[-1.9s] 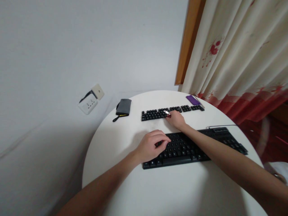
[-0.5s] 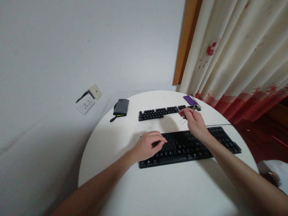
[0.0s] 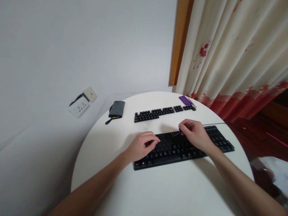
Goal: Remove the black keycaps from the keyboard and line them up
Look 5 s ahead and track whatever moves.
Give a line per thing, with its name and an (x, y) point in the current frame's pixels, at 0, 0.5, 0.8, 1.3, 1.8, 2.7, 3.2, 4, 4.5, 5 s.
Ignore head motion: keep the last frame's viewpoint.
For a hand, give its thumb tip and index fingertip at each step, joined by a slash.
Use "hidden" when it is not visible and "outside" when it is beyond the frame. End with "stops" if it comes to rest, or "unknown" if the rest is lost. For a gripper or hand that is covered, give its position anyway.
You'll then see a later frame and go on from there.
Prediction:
metal wire keycap puller: (179, 131) (182, 137) (182, 137) (182, 137) (181, 137) (184, 131) (174, 138) (172, 141) (172, 145) (171, 145)
black keycap: hidden hidden hidden (178, 147) (178, 147) (179, 146) (164, 141) (159, 144) (161, 143) (161, 141)
left hand: (156, 141)/(161, 143) (157, 141)/(161, 143) (157, 141)/(160, 143) (157, 141)/(160, 143) (157, 141)/(160, 144) (157, 142)/(161, 144) (160, 148)/(162, 140) (156, 146)/(159, 144) (157, 145)/(160, 142) (157, 143)/(160, 139)
right hand: (179, 125)/(179, 130) (177, 133)/(180, 138) (177, 135)/(180, 139) (176, 135)/(179, 140) (175, 136)/(178, 141) (177, 132)/(177, 136) (172, 131)/(171, 140) (171, 132)/(169, 140) (166, 144)/(163, 140) (165, 145)/(163, 143)

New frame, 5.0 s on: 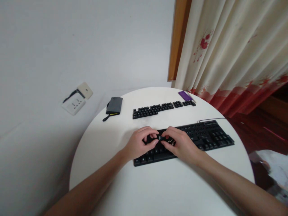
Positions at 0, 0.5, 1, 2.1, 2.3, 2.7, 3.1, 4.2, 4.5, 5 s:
metal wire keycap puller: (170, 141) (168, 114) (167, 112) (162, 109) (162, 109) (162, 109) (175, 101) (187, 130) (186, 131) (184, 128)
black keycap: (160, 138) (165, 117) (163, 117) (160, 113) stops
left hand: (156, 139)/(159, 135) (152, 134)/(156, 135) (152, 134)/(156, 135) (152, 134)/(156, 135) (152, 134)/(156, 136) (153, 134)/(157, 136) (153, 135)/(157, 136) (155, 136)/(158, 137) stops
right hand: (164, 141)/(162, 139) (167, 118)/(166, 117) (165, 118)/(167, 117) (162, 115)/(163, 115) (162, 115)/(163, 115) (162, 115)/(162, 115) (171, 102)/(168, 106) (179, 131)/(183, 137) (178, 132)/(181, 138) (176, 127)/(179, 135)

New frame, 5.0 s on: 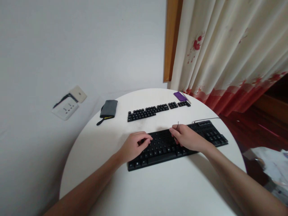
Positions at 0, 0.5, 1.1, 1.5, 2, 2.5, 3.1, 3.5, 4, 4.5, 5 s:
metal wire keycap puller: (178, 130) (180, 126) (166, 139) (167, 139) (169, 135) (165, 141) (164, 142) (170, 129) (165, 114) (165, 113) (161, 113)
black keycap: (177, 144) (178, 143) (152, 141) (151, 140) (149, 137) (153, 139) (154, 141) (162, 129) (161, 117) (163, 117) (161, 116)
left hand: (149, 139)/(152, 141) (149, 140)/(153, 141) (152, 144)/(155, 135) (151, 144)/(154, 137) (149, 139)/(152, 136) (151, 142)/(153, 139) (154, 146)/(153, 137) (144, 134)/(148, 133) (146, 138)/(152, 138) (148, 141)/(154, 138) (149, 142)/(154, 142)
right hand: (170, 129)/(174, 138) (173, 127)/(175, 135) (159, 138)/(157, 142) (158, 139)/(156, 142) (167, 127)/(165, 136) (156, 142)/(154, 138) (156, 145)/(153, 142) (164, 131)/(163, 129) (163, 119)/(163, 118) (163, 119)/(165, 118) (162, 117)/(162, 116)

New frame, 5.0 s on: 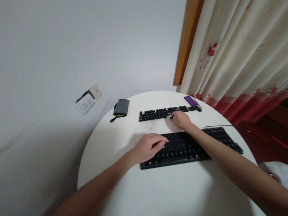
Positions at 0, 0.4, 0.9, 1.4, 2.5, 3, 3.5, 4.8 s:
metal wire keycap puller: (171, 115) (175, 114) (171, 113) (173, 114) (172, 114) (171, 113) (170, 113) (208, 125)
right hand: (173, 119)/(173, 118) (174, 121)/(175, 119) (170, 118)/(171, 117) (171, 120)/(173, 120) (172, 119)/(174, 120) (171, 118)/(172, 118) (170, 117)/(171, 118) (206, 113)/(196, 121)

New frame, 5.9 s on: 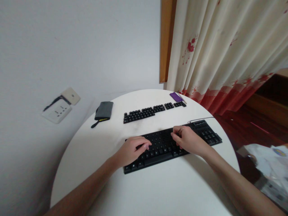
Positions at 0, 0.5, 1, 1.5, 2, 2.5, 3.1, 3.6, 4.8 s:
metal wire keycap puller: (179, 134) (183, 128) (168, 140) (166, 143) (166, 141) (163, 145) (165, 116) (161, 114) (160, 112)
black keycap: hidden (180, 142) (155, 143) (151, 145) (149, 142) (152, 145) (160, 118) (157, 116) (157, 114)
left hand: (148, 144)/(151, 146) (147, 144)/(151, 147) (151, 149)/(152, 137) (150, 149)/(153, 142) (149, 146)/(150, 141) (150, 147)/(151, 144) (142, 138)/(145, 143) (144, 144)/(148, 148) (145, 145)/(148, 149)
right hand: (172, 134)/(175, 139) (175, 128)/(176, 135) (163, 137)/(163, 143) (158, 141)/(158, 147) (163, 134)/(161, 144) (154, 148)/(153, 145) (163, 119)/(163, 119) (160, 118)/(161, 117) (159, 116)/(159, 116)

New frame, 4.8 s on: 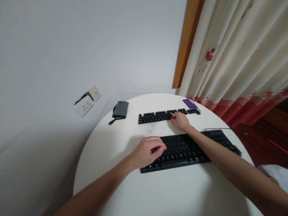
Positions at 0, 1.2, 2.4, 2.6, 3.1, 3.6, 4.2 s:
metal wire keycap puller: (174, 116) (203, 136) (194, 143) (186, 151) (184, 154) (184, 150) (191, 161)
black keycap: hidden (198, 147) (182, 144) (172, 150) (169, 152) (170, 150) (172, 150)
left hand: (164, 147)/(166, 152) (164, 146)/(165, 150) (166, 148)/(169, 144) (169, 154)/(170, 144) (170, 157)/(170, 149) (170, 152)/(172, 149) (169, 153)/(171, 148)
right hand: (173, 120)/(172, 120) (195, 134)/(196, 143) (188, 139)/(189, 145) (179, 151)/(179, 152) (176, 152)/(175, 153) (178, 147)/(179, 152) (182, 152)/(176, 151)

